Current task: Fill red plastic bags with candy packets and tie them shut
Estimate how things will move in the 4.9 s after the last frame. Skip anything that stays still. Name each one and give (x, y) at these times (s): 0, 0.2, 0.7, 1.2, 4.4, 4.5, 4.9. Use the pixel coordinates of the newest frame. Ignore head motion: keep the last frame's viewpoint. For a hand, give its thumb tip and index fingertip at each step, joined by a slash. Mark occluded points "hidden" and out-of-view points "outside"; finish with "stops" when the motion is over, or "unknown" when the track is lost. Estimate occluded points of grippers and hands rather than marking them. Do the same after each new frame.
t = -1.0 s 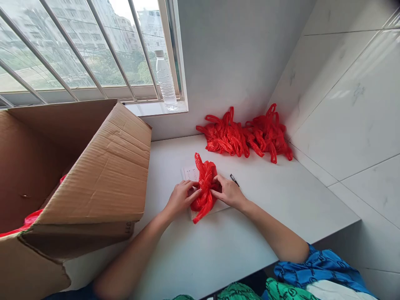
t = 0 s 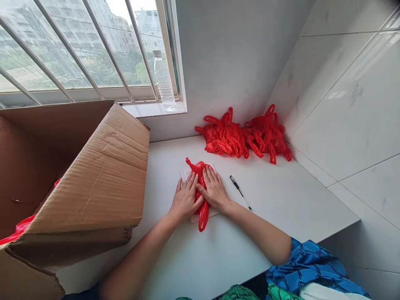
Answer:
right hand: (197, 185)/(203, 169) (196, 186)/(202, 169) (196, 186)/(202, 170) (197, 186)/(202, 170) (235, 150)/(231, 150) (242, 142)/(238, 142) (217, 142)/(215, 140)

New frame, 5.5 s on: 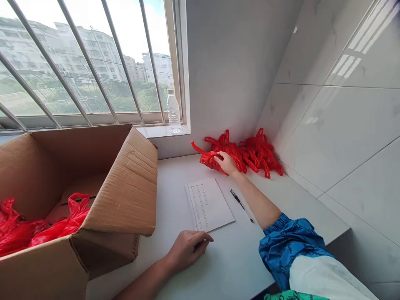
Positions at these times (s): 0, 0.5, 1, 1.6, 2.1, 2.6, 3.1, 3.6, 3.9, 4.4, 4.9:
red plastic bag: (212, 162) (208, 195) (207, 193) (207, 192) (207, 191) (208, 192) (209, 193) (209, 195) (206, 189) (215, 204) (217, 205)
left hand: (206, 241)/(212, 244) (194, 212)/(199, 208) (199, 198)/(197, 190) (205, 198)/(206, 186) (205, 198)/(207, 186) (206, 197)/(206, 185) (197, 191)/(191, 189) (202, 202)/(195, 195) (202, 197)/(196, 183) (204, 220)/(206, 215) (226, 227)/(225, 209)
right hand: (215, 157)/(214, 157) (220, 186)/(216, 185) (212, 203)/(211, 183) (208, 201)/(209, 184) (208, 201)/(208, 185) (211, 199)/(210, 183) (220, 200)/(223, 193) (223, 199)/(222, 198) (225, 195)/(222, 194) (229, 188)/(239, 200) (237, 180)/(241, 194)

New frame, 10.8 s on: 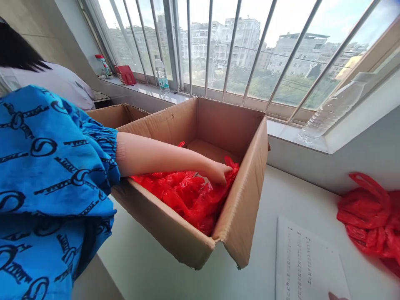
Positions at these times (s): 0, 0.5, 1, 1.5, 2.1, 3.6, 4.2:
red plastic bag: (361, 205) (361, 205) (384, 192) (353, 216) (320, 278) (346, 291) outside

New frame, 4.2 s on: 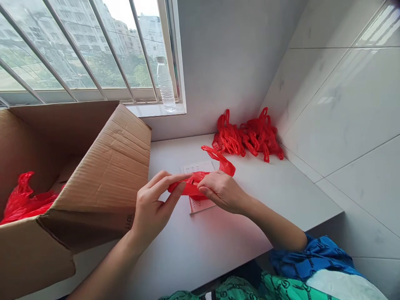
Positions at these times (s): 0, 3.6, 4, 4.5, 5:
left hand: (182, 183)/(190, 177) (177, 183)/(185, 175) (167, 177)/(173, 168) stops

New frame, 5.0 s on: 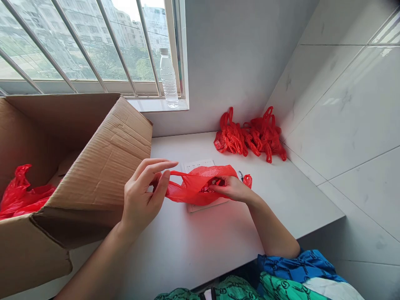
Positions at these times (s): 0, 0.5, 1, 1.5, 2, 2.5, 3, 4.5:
red plastic bag: (201, 185) (202, 185) (202, 185) (206, 186) (208, 189) (210, 188) (210, 186) (202, 181)
left hand: (169, 176)/(176, 168) (168, 175)/(175, 167) (167, 174)/(175, 168) (193, 191)/(202, 188) (195, 188)/(197, 189) (175, 189)/(179, 177) (160, 182)/(150, 192) (205, 172)/(203, 162)
right hand: (210, 187)/(205, 186) (210, 186)/(206, 187) (210, 190)/(209, 190) (211, 192)/(208, 183) (217, 188)/(211, 185) (245, 178)/(244, 166) (269, 192)/(273, 192) (205, 169)/(205, 165)

